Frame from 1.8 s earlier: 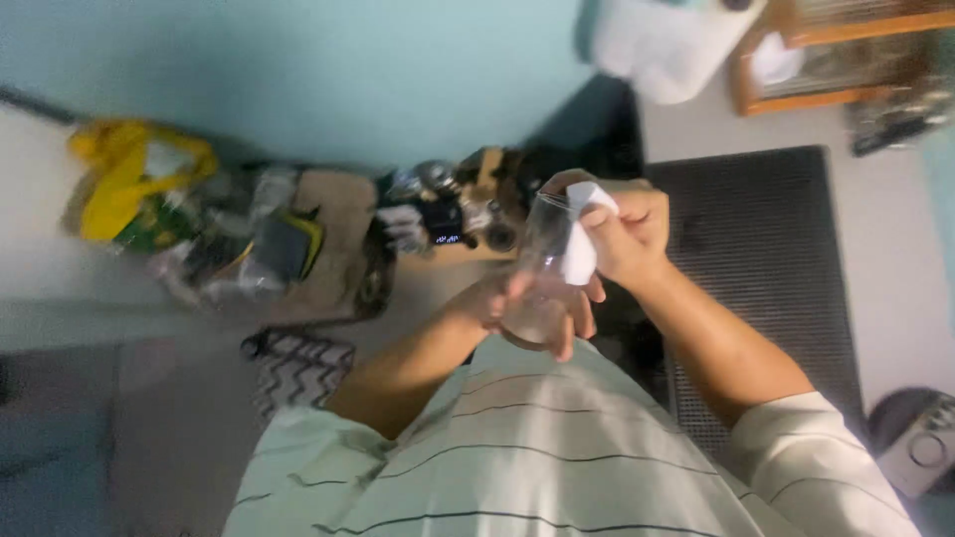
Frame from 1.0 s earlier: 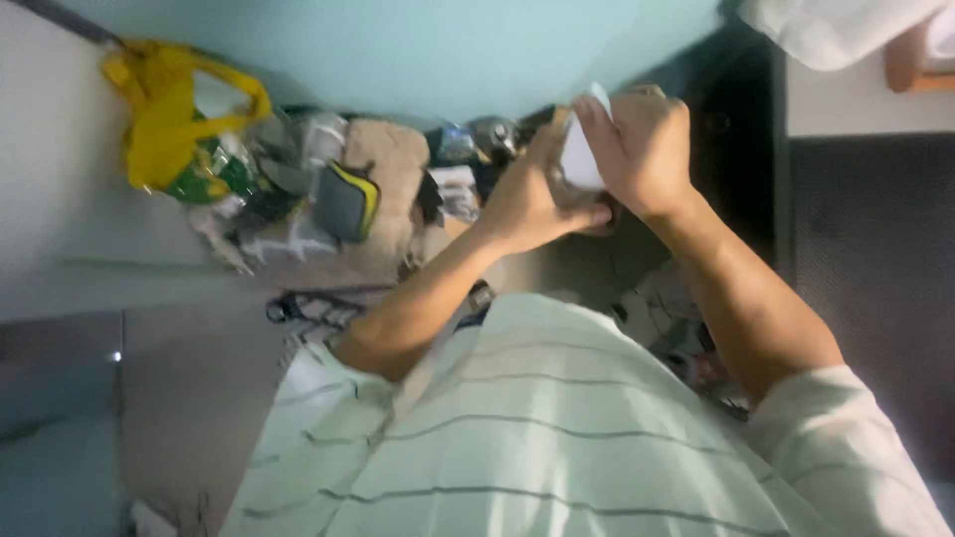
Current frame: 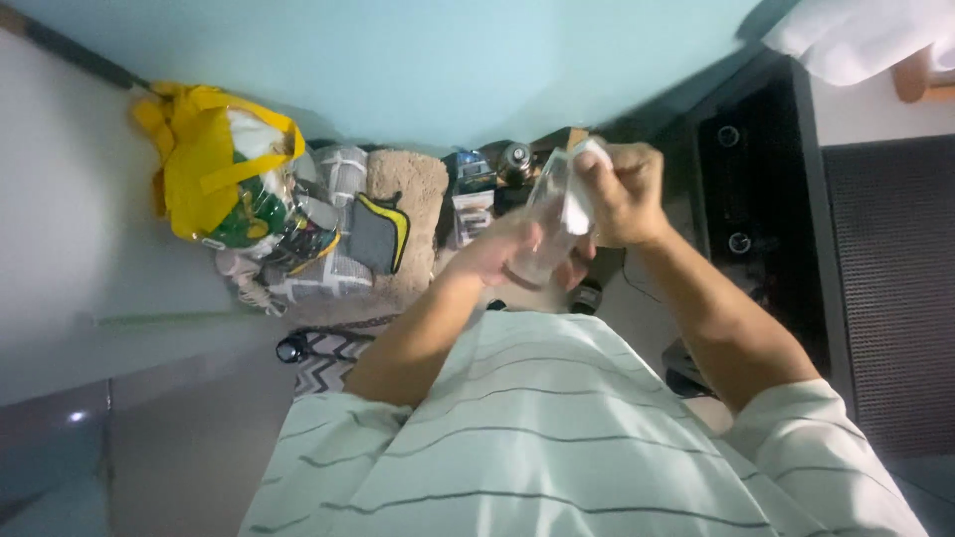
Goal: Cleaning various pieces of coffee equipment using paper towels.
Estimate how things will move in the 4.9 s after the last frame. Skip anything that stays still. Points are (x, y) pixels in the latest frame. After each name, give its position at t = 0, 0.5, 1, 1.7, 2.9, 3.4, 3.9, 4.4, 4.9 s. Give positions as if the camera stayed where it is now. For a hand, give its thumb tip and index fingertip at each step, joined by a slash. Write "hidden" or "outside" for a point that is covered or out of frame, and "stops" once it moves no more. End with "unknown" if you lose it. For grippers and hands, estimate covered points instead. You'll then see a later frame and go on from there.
clear drinking glass: (549, 221) (572, 234) (603, 225) (560, 262) (534, 244) (541, 192) (549, 207) hidden hidden
white paper towel sheet: (580, 188) (597, 202) (622, 208) (566, 256) (540, 247) (559, 198) (555, 196) (552, 197) (571, 189)
left hand: (531, 233)/(585, 221) (573, 226)/(601, 223) (628, 250)/(620, 233) (582, 281)/(557, 243) (543, 250)/(531, 227) (544, 224)/(520, 197) (539, 237)/(515, 207) stops
right hand: (584, 154)/(591, 188) (602, 183)/(593, 196) (614, 188)/(609, 202) (571, 232)/(574, 252) (537, 261)/(543, 231) (540, 209)/(560, 183) (545, 206)/(564, 186) (548, 202)/(559, 186) (553, 194)/(572, 184)

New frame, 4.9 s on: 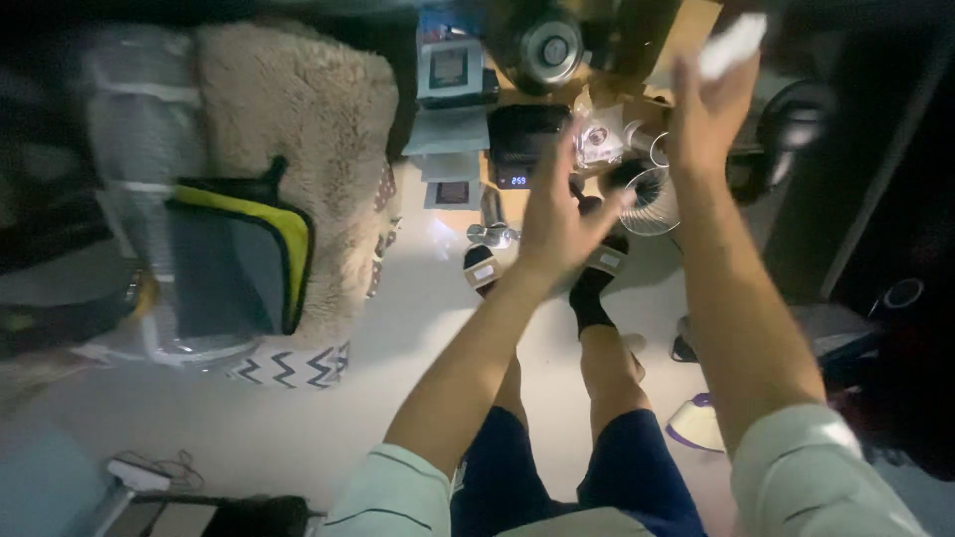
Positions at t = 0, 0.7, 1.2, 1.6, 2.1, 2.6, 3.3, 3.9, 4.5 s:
white paper towel sheet: (731, 46) outside outside outside outside outside outside outside outside
left hand: (632, 196)/(577, 115) outside outside outside outside outside unknown
right hand: (681, 59)/(732, 26) outside outside outside outside outside outside outside outside

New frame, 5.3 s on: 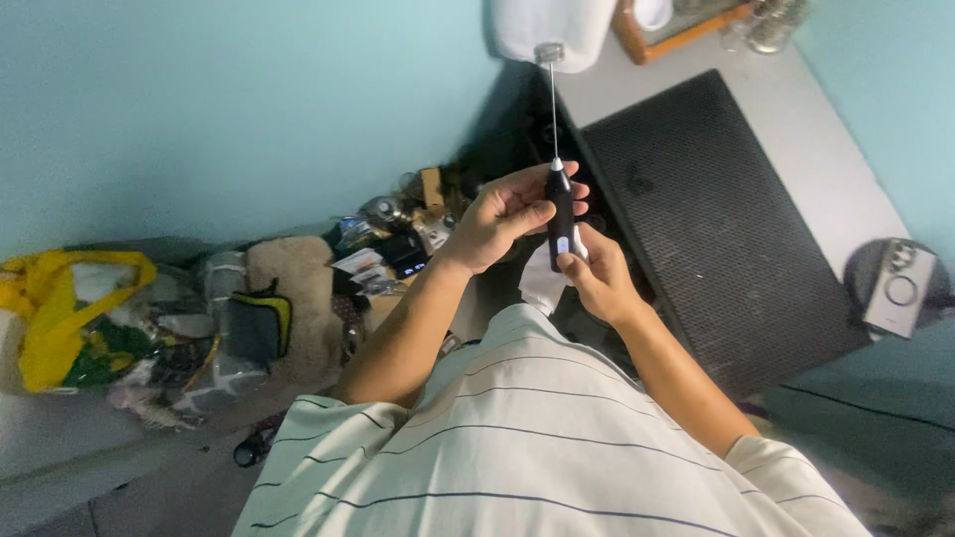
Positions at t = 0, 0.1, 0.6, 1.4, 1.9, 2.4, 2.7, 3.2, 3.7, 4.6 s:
white paper towel sheet: (540, 279) (499, 280) (361, 303) (374, 293) (394, 284) (401, 142) (335, 200) (323, 199) (326, 199) (356, 115)
black handheld milk frother: (560, 201) (524, 204) (409, 218) (410, 200) (414, 197) (396, 195) (378, 180) (400, 230) (402, 239) (403, 250)
left hand: (551, 208)/(571, 167) (499, 211)/(517, 171) (324, 245)/(338, 202) (325, 216)/(339, 174) (340, 207)/(351, 166) (328, 200)/(342, 166) (305, 197)/(325, 170) (324, 215)/(347, 199) (321, 221)/(355, 239) (346, 231)/(362, 236)
right hand: (562, 258)/(554, 249) (517, 258)/(514, 252) (368, 277)/(372, 272) (379, 259)/(379, 253) (398, 259)/(395, 250) (425, 178)/(422, 133) (329, 301)/(319, 234) (328, 186)/(329, 169) (337, 176)/(329, 191) (374, 96)/(363, 87)

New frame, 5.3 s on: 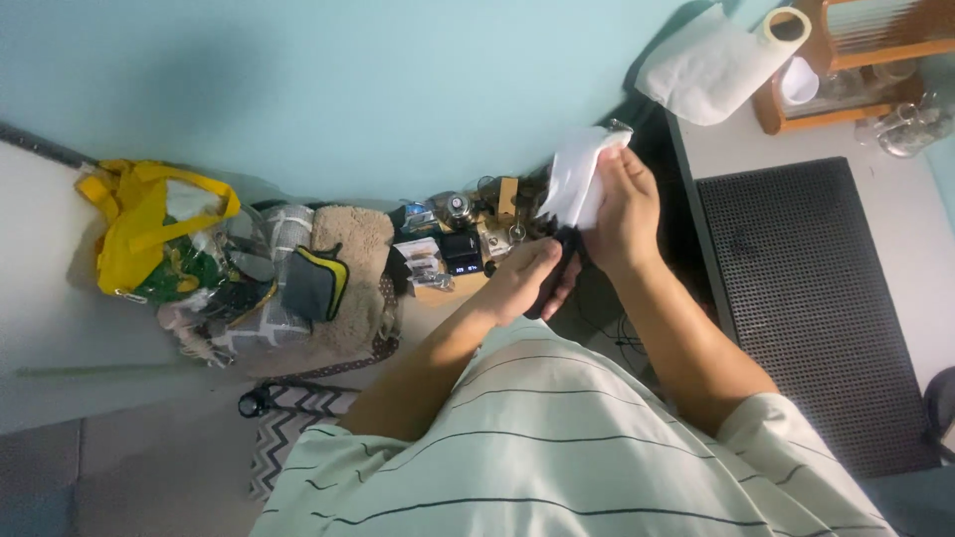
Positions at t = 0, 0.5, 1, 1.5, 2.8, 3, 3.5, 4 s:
white paper towel sheet: (577, 176) (567, 194) (586, 177) (550, 184) (554, 194) (542, 237) (525, 223) (560, 254)
black handheld milk frother: (561, 257) (552, 249) (539, 208) (542, 214) (541, 185) (521, 206) (506, 197) (439, 271)
left hand: (553, 245)/(571, 273) (544, 226)/(558, 262) (532, 212)/(544, 191) (550, 231)/(534, 209) (515, 176)/(517, 134) (506, 143)/(538, 151) (483, 153)/(509, 134) (417, 237)/(430, 237)
right hand: (613, 148)/(584, 151) (594, 179)/(563, 176) (607, 178)/(583, 170) (567, 181)/(550, 173) (562, 197)/(536, 195) (556, 225)/(519, 237) (521, 228)/(521, 207) (571, 243)/(553, 244)

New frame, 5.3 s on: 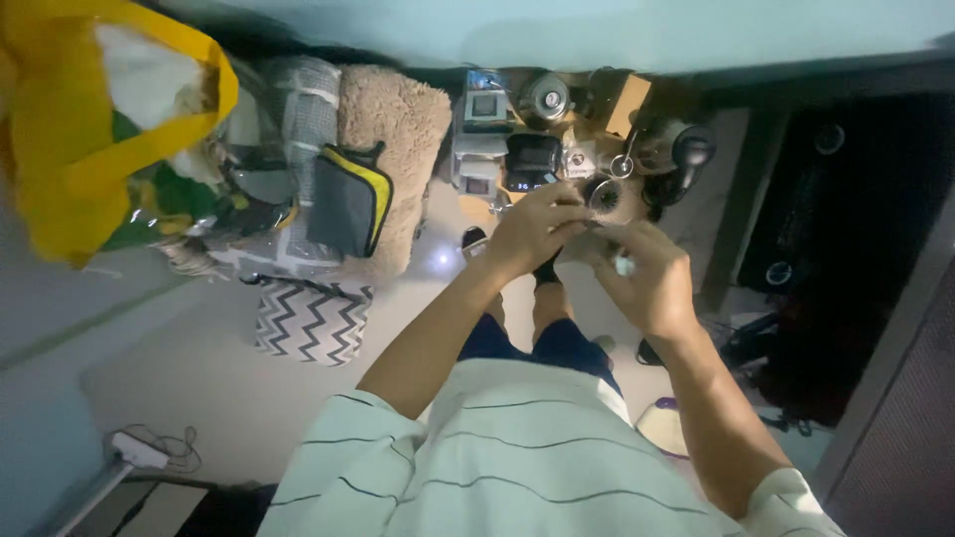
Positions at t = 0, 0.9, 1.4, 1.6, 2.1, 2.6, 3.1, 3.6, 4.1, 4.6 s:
white paper towel sheet: (624, 264) (596, 170) (590, 164) (588, 168) (616, 205) (695, 310) (908, 482) outside outside outside
black handheld milk frother: (579, 221) (578, 156) (575, 146) (575, 147) hidden hidden hidden hidden hidden hidden
left hand: (587, 231)/(594, 217) (547, 200)/(544, 166) (543, 202)/(539, 171) (542, 202)/(539, 171) (542, 214)/(535, 180) (674, 300)/(668, 285) (924, 458)/(907, 445) outside outside outside
right hand: (599, 262)/(599, 230) (586, 168)/(589, 152) (576, 156)/(585, 149) (578, 168)/(584, 147) (604, 191)/(615, 184) (696, 332)/(697, 301) outside/(949, 460) outside outside outside

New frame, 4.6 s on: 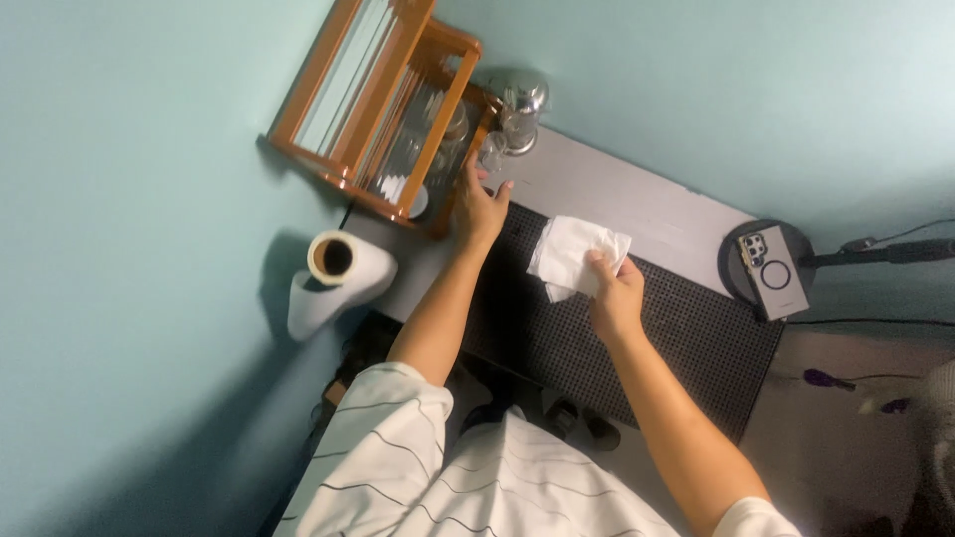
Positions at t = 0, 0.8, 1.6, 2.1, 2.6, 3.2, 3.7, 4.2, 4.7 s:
white paper towel sheet: (576, 255) (603, 261) outside outside outside outside outside outside outside
small clear measuring jigger: (489, 155) (535, 291) outside outside outside outside outside outside outside
left hand: (510, 187)/(478, 156) (542, 305)/(545, 285) outside outside outside outside outside outside outside
right hand: (593, 255)/(588, 246) (613, 302)/(617, 276) outside/(656, 486) outside outside outside outside outside outside

